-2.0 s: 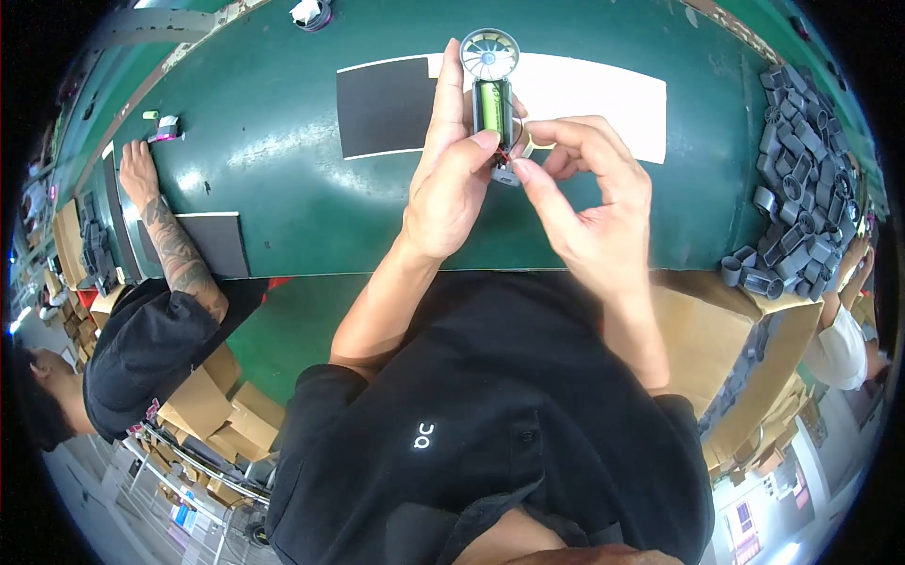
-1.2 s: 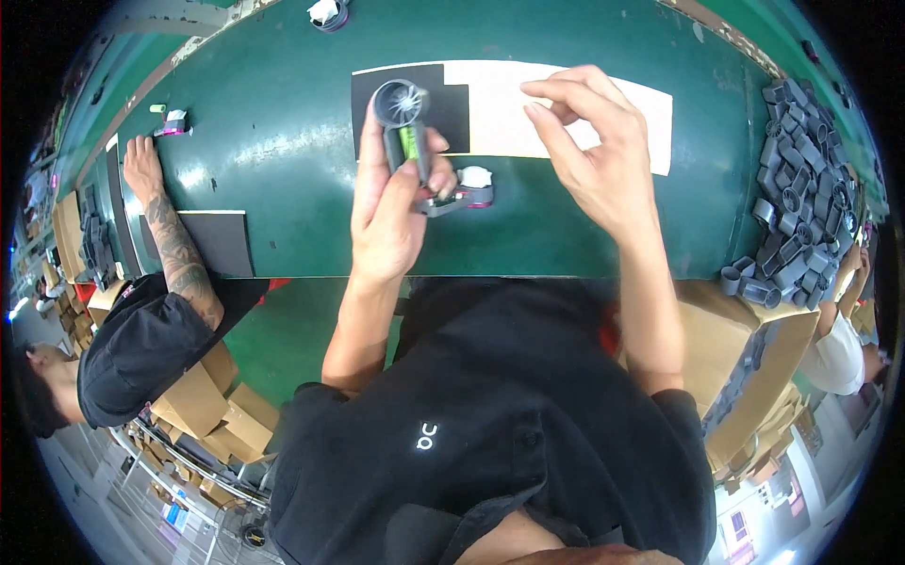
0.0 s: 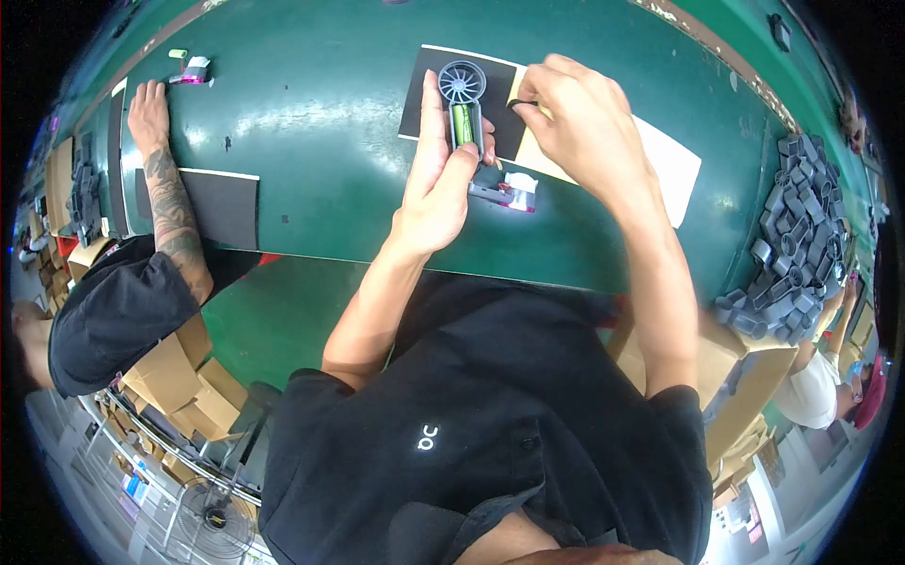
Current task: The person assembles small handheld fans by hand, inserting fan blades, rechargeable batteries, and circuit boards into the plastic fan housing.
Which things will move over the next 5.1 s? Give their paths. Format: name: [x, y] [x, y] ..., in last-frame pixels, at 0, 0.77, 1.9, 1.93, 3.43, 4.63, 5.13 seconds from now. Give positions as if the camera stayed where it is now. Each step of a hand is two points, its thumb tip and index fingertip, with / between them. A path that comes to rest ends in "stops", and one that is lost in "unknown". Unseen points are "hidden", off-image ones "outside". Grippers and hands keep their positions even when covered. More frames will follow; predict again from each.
gray plastic fan housing: [464, 105] [543, 125] [556, 115] [557, 115] [594, 146] [591, 126] [584, 132]
pink fan front with blades, circuit board and battery: [509, 195] [553, 207] hidden hidden [585, 217] [584, 211] [580, 211]
black foam pad: [520, 105] [537, 160] [545, 149] [546, 149] [573, 160] [571, 139] [567, 142]
left hand: [473, 147]/[428, 72] [522, 174]/[509, 75] [546, 168]/[514, 73] [545, 166]/[514, 73] [563, 192]/[570, 91] [577, 162]/[561, 66] [573, 161]/[556, 71]
right hand: [528, 105]/[535, 90] [555, 173]/[561, 163] [568, 145]/[567, 139] [571, 146]/[568, 140] [606, 179]/[647, 99] [626, 176]/[633, 106] [593, 171]/[608, 109]

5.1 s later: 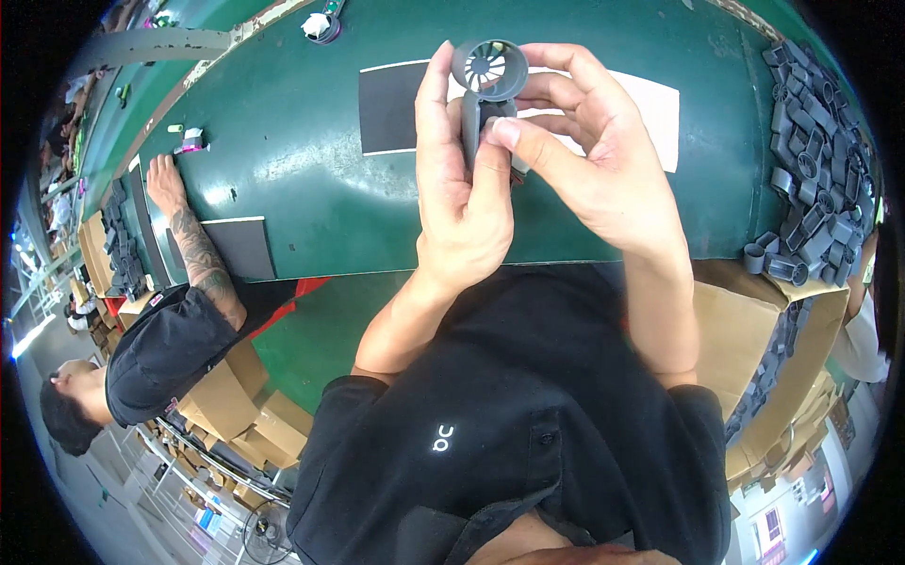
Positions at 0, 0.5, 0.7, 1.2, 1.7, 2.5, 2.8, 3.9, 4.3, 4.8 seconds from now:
gray plastic fan housing: [489, 96] [394, 98] [394, 99] [446, 154] [441, 140] [412, 139] [423, 139] [473, 118] [488, 118] [490, 122]
pink fan front with blades, circuit board and battery: [518, 175] [489, 169] [495, 168] [556, 133] [539, 114] [494, 101] [502, 106] [534, 127] stops
black foam pad: [493, 113] [384, 138] [393, 141] [466, 182] [460, 164] [437, 160] [445, 161] hidden hidden hidden
left hand: [491, 129]/[446, 51] [350, 123]/[423, 38] [344, 127]/[425, 46] [515, 202]/[482, 126] [523, 189]/[482, 112] [479, 177]/[465, 113] [473, 175]/[480, 109] [477, 141]/[490, 88] stops
right hand: [501, 130]/[510, 64] [571, 135]/[536, 115] [534, 180]/[503, 140] [552, 136]/[567, 102] [533, 121]/[547, 76] [491, 200]/[534, 140] [495, 209]/[582, 142] [535, 132]/[545, 77] [541, 117]/[553, 77] [539, 118]/[551, 86]

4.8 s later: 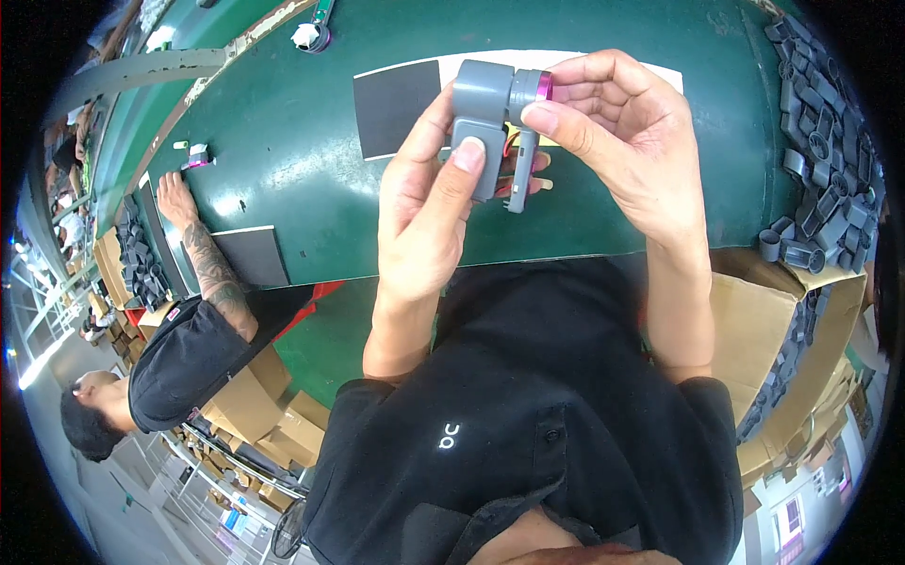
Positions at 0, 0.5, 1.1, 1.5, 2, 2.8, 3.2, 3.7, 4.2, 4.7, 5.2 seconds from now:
gray plastic fan housing: [481, 120] [464, 116] [459, 119] [465, 118] [467, 118] [473, 123] [485, 127] [493, 131] [552, 159] [566, 139] [543, 136]
pink fan front with blades, circuit board and battery: [529, 120] [538, 102] [523, 113] [523, 122] [520, 121] [521, 116] [534, 114] [539, 113] [573, 193] [588, 169] [580, 142]
left hand: [471, 141]/[475, 79] [450, 141]/[474, 89] [496, 140]/[486, 90] [498, 154]/[483, 93] [466, 154]/[468, 84] [497, 154]/[453, 68] [502, 161]/[451, 68] [511, 163]/[495, 78] [559, 190]/[577, 145] [562, 199]/[531, 128] [552, 177]/[543, 133]
right hand: [529, 113]/[540, 78] [552, 106]/[568, 59] [530, 125]/[546, 69] [526, 126]/[538, 78] [524, 125]/[538, 73] [516, 127]/[527, 75] [533, 133]/[533, 86] [525, 125]/[535, 78] [579, 62]/[560, 116] [687, 44]/[594, 102] outside/[537, 69]

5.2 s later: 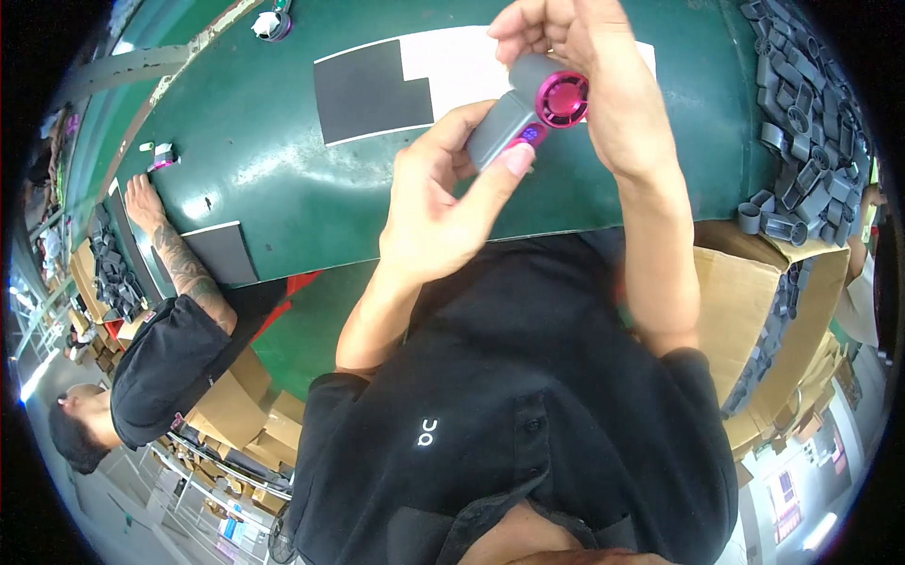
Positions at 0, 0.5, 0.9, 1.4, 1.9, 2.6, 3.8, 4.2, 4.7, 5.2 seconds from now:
gray plastic fan housing: [512, 110] [482, 97] [483, 94] [442, 62] outside hidden hidden hidden hidden hidden
pink fan front with blades, circuit board and battery: [550, 116] [498, 90] [453, 83] [406, 54] outside hidden hidden hidden hidden hidden
pink fan front with blades, circuit board and battery: [273, 23] [273, 23] [273, 23] [273, 23] [273, 23] [273, 23] [640, 4] [700, 108] [647, 111] [582, 76]
left hand: [522, 152]/[512, 108] [483, 126]/[498, 99] [435, 108]/[505, 91] [391, 99]/[475, 69] outside outside [630, 31]/[641, 15] [771, 78]/[785, 75] [789, 113]/[813, 108] [572, 16]/outside
right hand: outside/[503, 42] outside/[528, 10] [625, 2]/[523, 16] outside/[536, 20] [551, 89]/[552, 82] [526, 56]/[511, 69] [647, 19]/outside [715, 104]/[699, 101] [660, 142]/[669, 122] [583, 94]/[592, 63]

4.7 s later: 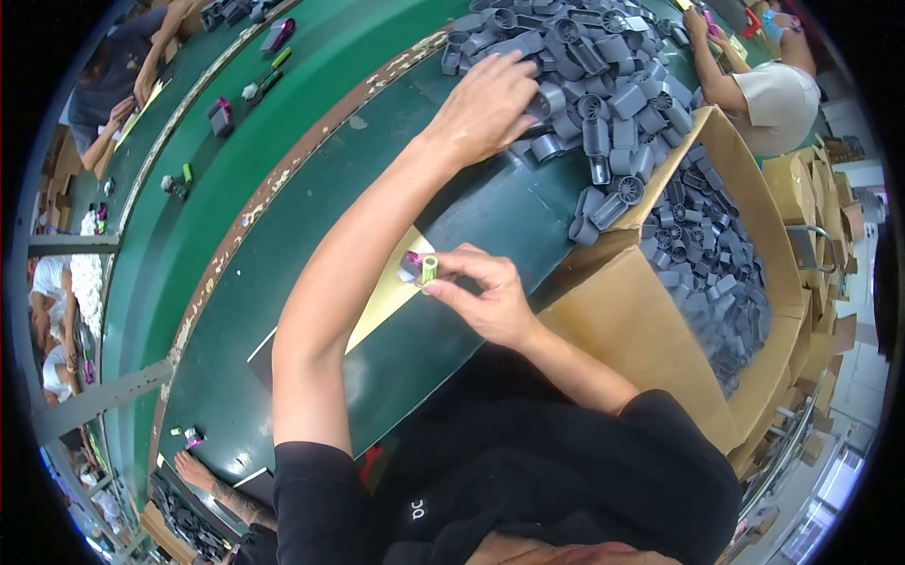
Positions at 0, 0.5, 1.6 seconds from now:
pink fan front with blades, circuit board and battery: [417, 268] [335, 318] [335, 346]
gray plastic fan housing: hidden [298, 296] [306, 322]
left hand: [530, 115]/[534, 86] [312, 283]/[302, 275] [329, 344]/[272, 306]
right hand: [433, 285]/[428, 266] [344, 327]/[337, 304] [321, 332]/[328, 327]

